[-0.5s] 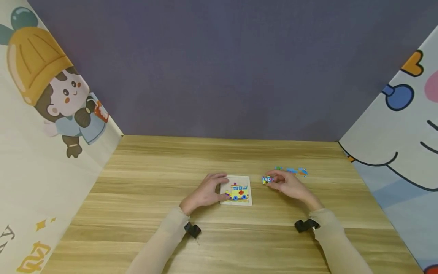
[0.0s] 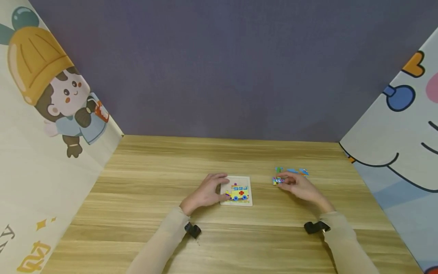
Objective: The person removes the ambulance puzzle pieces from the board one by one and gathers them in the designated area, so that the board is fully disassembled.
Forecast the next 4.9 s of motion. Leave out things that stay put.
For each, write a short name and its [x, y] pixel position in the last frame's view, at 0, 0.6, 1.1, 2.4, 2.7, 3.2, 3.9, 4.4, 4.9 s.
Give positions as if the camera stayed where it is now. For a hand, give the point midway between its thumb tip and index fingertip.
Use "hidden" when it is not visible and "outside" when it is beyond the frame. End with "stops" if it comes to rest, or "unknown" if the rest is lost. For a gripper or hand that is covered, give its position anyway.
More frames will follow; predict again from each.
right hand: [280, 181] [286, 182] [286, 182] [275, 181] [263, 183] [248, 186] [237, 190] stops

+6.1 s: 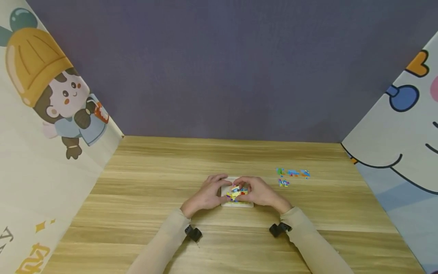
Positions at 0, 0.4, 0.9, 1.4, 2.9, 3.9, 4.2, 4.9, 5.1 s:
yellow puzzle piece with blue window: [236, 190] [240, 188] [249, 185] [261, 184] [295, 184] stops
right hand: [236, 194] [241, 191] [250, 188] [262, 186] [297, 185] [298, 186] [298, 185] [284, 185] [280, 186]

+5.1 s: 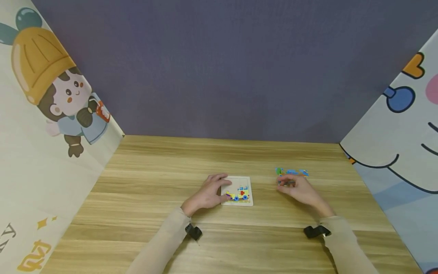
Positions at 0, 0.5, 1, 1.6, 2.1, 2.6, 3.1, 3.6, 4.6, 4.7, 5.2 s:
puzzle piece with windows and red cross: [244, 190] [244, 190] [244, 190] [243, 190] [244, 189] [244, 188] [250, 187] [250, 188] [256, 186] [257, 186] [272, 183]
right hand: [279, 185] [266, 186] [249, 190] [247, 192] [247, 192] [246, 191] [252, 190] [255, 190] [261, 189] [263, 189] [278, 185]

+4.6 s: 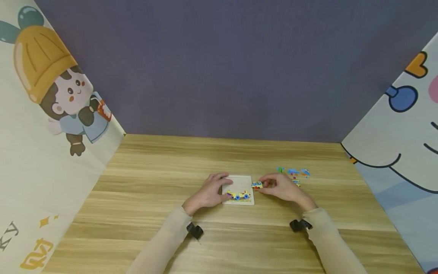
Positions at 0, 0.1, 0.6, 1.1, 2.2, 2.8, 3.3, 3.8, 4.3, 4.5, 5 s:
puzzle piece with windows and red cross: [257, 186] [259, 185] [273, 183] [293, 181] [307, 183] stops
right hand: [262, 188] [264, 188] [279, 184] [298, 182] [314, 185] [311, 184] [294, 183] [273, 187] [252, 192] [245, 193] [231, 196]

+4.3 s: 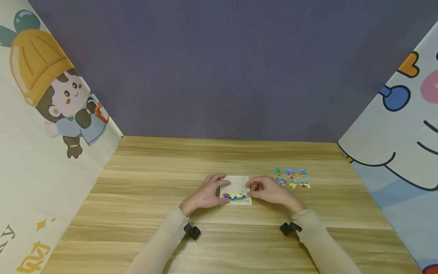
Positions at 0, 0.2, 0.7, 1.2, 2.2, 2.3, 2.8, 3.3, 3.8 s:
yellow and blue ambulance front puzzle piece: [227, 196] [227, 196] [226, 196] [227, 195] [227, 194] [229, 193] [236, 191] [244, 191] [252, 190]
right hand: [249, 192] [242, 194] [229, 196] [229, 197] [231, 197] [231, 196] [238, 195] [246, 194] [255, 193]

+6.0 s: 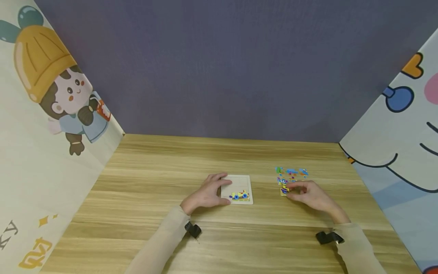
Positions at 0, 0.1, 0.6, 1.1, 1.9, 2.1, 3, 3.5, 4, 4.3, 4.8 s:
right hand: [290, 192] [290, 192] [289, 192] [284, 192] [263, 193] [257, 194] [240, 198] [240, 198] [240, 197] [240, 195] [243, 192]

